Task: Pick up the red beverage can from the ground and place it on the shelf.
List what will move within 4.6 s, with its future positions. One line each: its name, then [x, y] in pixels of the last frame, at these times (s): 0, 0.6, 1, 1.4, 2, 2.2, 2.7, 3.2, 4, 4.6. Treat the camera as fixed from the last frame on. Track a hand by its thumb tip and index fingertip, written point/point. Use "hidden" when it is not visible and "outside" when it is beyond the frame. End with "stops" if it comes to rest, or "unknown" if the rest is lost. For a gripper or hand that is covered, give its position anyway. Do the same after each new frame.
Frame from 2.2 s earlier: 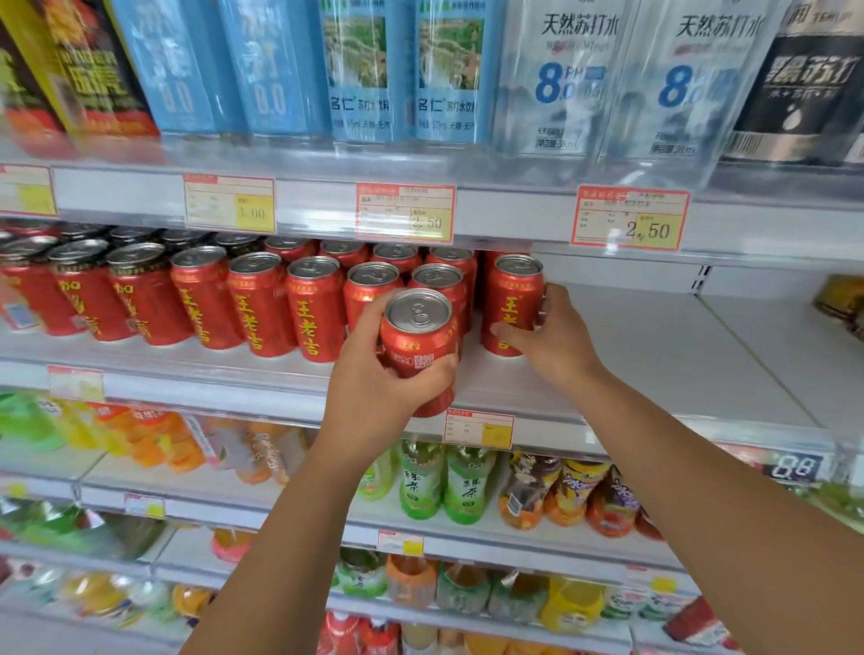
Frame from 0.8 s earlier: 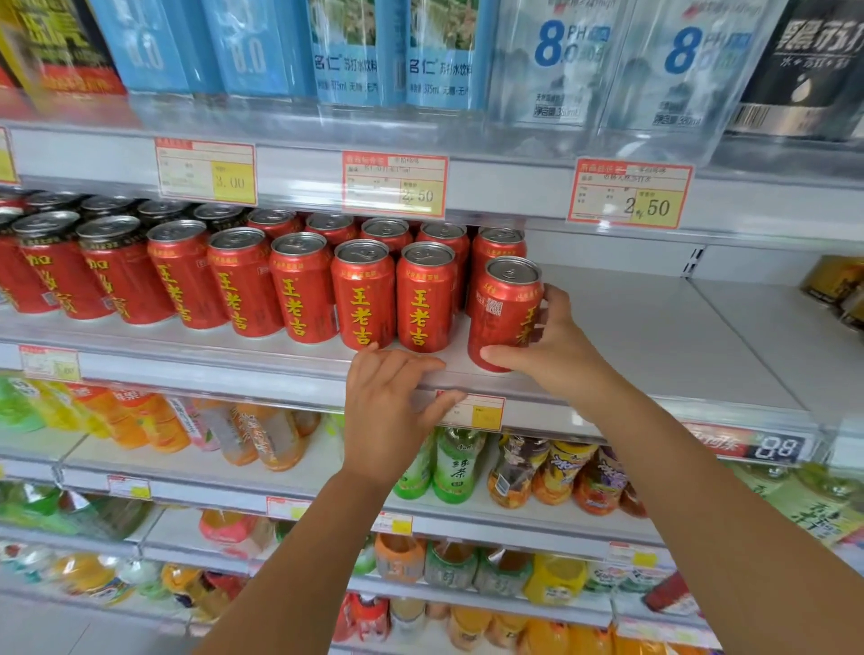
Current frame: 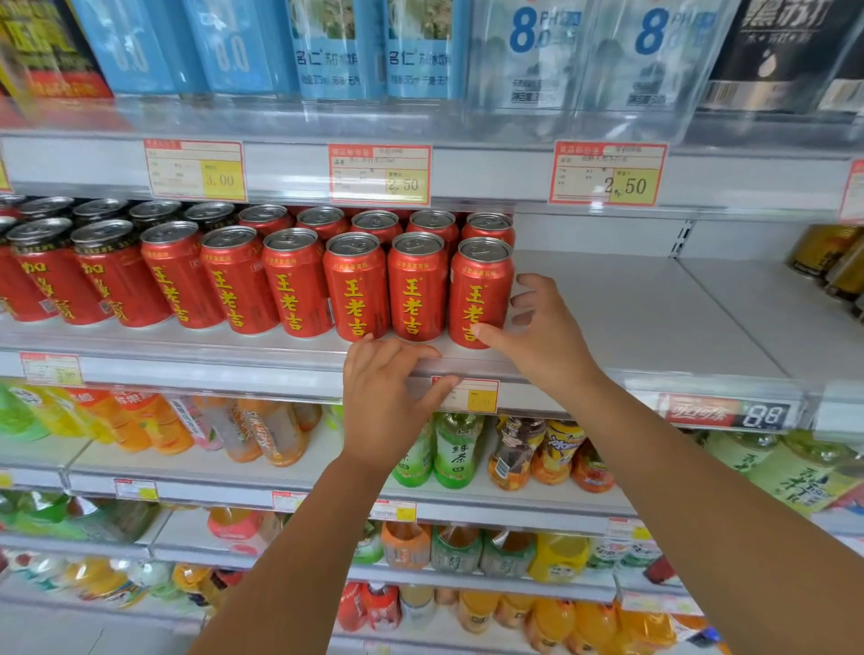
red beverage can: [481, 292] hidden hidden hidden hidden hidden hidden [498, 288] stops
red beverage can: hidden outside outside outside outside outside [860, 644] [796, 398] [596, 291] [548, 237]
red beverage can: hidden outside outside outside outside outside [731, 580] [598, 405] [495, 361] [501, 371]
left hand: [454, 372]/[431, 354] outside/[649, 654] outside outside outside outside [750, 634]/[731, 540] [635, 438]/[586, 337] [518, 345]/[491, 307] [521, 351]/[502, 317]
right hand: [471, 323]/[511, 278] outside outside outside outside outside [792, 649]/[858, 632] [725, 408]/[802, 351] [561, 308]/[608, 260] [532, 248]/[564, 221]

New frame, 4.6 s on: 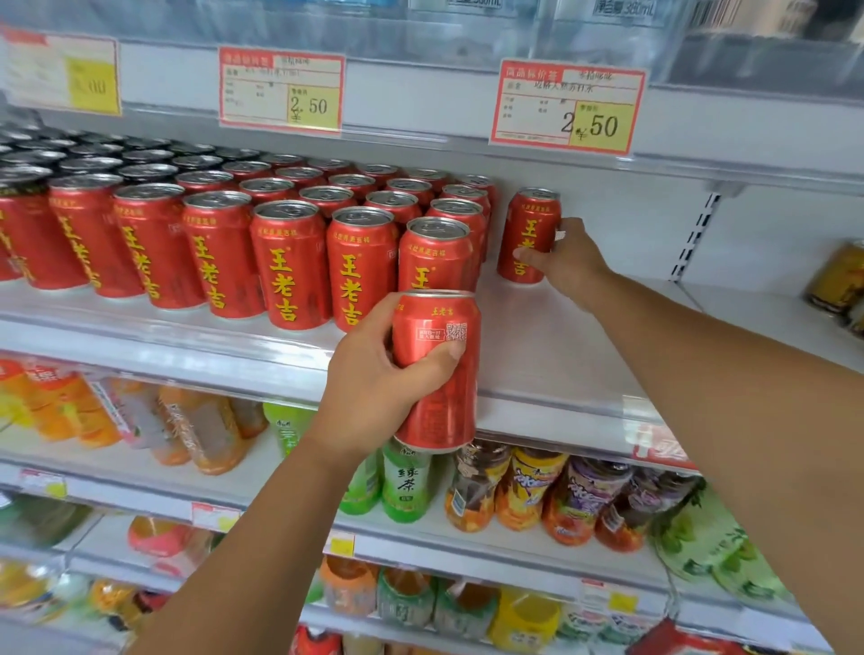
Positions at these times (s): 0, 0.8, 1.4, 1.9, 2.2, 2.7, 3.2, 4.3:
red beverage can: [528, 235] [543, 199] [543, 199] [543, 199] [543, 199] [543, 199] [543, 199] hidden
red beverage can: [436, 369] [449, 361] [556, 294] [533, 274] [519, 254] [515, 239] stops
left hand: [462, 344]/[449, 305] [486, 352]/[461, 301] [477, 367]/[444, 336] [486, 406]/[446, 359] [484, 404]/[444, 357] [484, 403]/[446, 358] [509, 427]/[502, 397] outside
right hand: [513, 251]/[552, 226] [516, 291]/[505, 266] [522, 328]/[559, 272] [514, 300]/[542, 271] [505, 276]/[532, 246] [505, 263]/[533, 245] [602, 300]/[609, 276] outside

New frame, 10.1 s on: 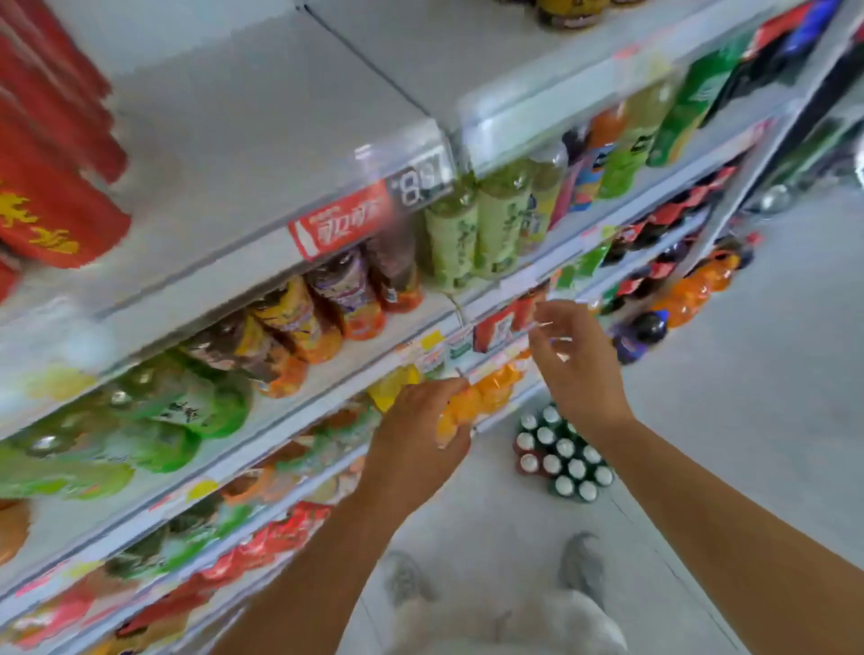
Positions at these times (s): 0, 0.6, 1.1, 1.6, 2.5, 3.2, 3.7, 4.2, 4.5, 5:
red beverage can: [551, 465] [551, 465] [549, 462] [551, 454] [491, 193] [85, 66] [101, 54] [56, 22] [52, 20] outside
red beverage can: [528, 463] [528, 463] [530, 463] [522, 460] [333, 275] outside outside [31, 291] [41, 291] [55, 195]
left hand: [466, 423]/[464, 383] [524, 480]/[514, 459] [532, 483]/[530, 451] [532, 476]/[522, 451] [409, 323]/[319, 213] outside outside [21, 251]/outside [25, 247]/outside [90, 169]/outside
right hand: [535, 333]/[535, 311] [569, 474]/[574, 463] [547, 473]/[555, 449] [544, 466]/[558, 446] [468, 251]/[496, 134] [114, 98]/outside [115, 109]/[138, 14] [81, 57]/outside [84, 57]/outside [167, 252]/[43, 97]

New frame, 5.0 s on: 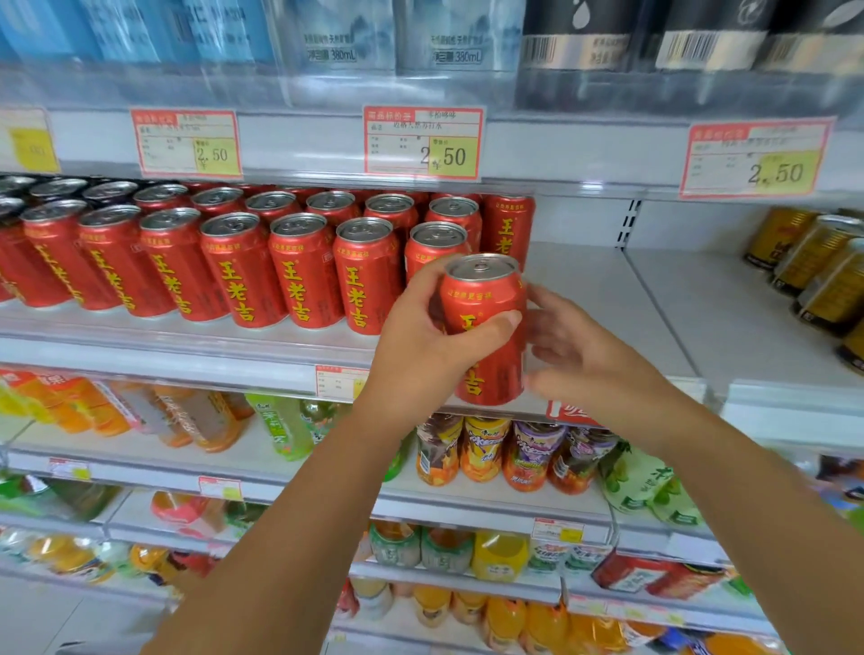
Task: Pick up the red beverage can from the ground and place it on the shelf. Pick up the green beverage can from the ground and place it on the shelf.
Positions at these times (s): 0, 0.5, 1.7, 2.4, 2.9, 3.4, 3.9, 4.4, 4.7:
red beverage can: [483, 328] [534, 276] [510, 231] stops
red beverage can: outside outside outside outside outside outside outside [692, 599] [701, 439]
green beverage can: hidden hidden hidden outside outside outside outside outside [857, 505]
left hand: [507, 326]/[482, 270] [481, 373]/[460, 341] [481, 387]/[467, 349] outside outside outside outside outside/[692, 572] [761, 508]/[698, 398]
right hand: [510, 383]/[506, 283] [503, 309]/[534, 257] [517, 278]/[556, 237] outside outside outside outside outside/[839, 654] [798, 509]/outside

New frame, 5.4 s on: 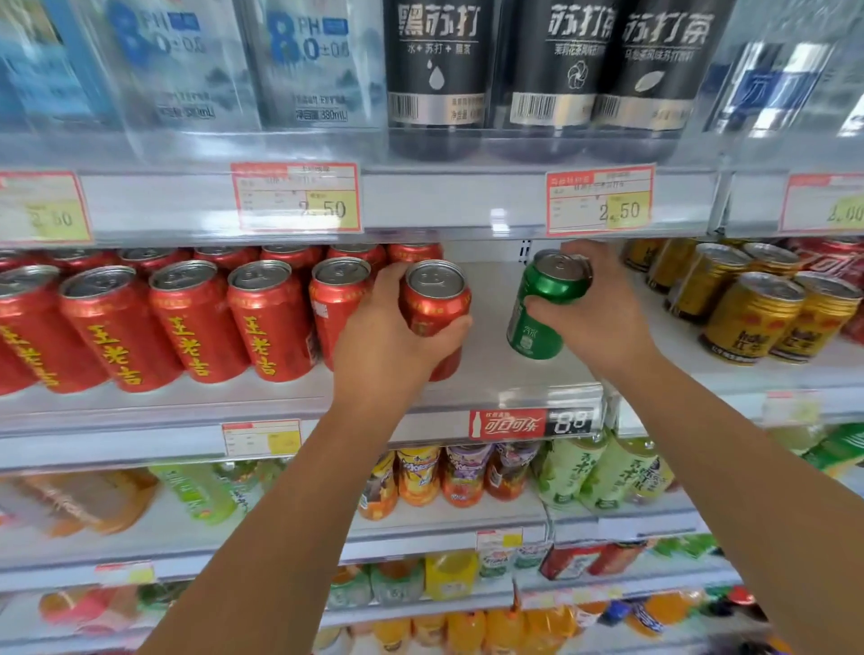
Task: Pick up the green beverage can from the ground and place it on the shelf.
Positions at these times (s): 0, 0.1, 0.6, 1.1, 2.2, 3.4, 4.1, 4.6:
red beverage can: [435, 317] [439, 321] [432, 331] [432, 331] [417, 316] stops
green beverage can: [547, 304] [547, 302] [541, 300] [541, 300] [541, 300] [508, 287] [471, 253] [461, 237]
left hand: [468, 316]/[413, 260] [468, 314]/[413, 262] [382, 379]/[359, 357] [376, 409]/[353, 389] [374, 408]/[352, 393] [418, 377]/[398, 377] stops
right hand: [524, 303]/[558, 252] [525, 300]/[555, 250] [444, 332]/[460, 284] [352, 304]/[338, 257] [405, 331]/[441, 289] [490, 318]/[519, 259] [454, 275]/[485, 239] [445, 255]/[476, 226]

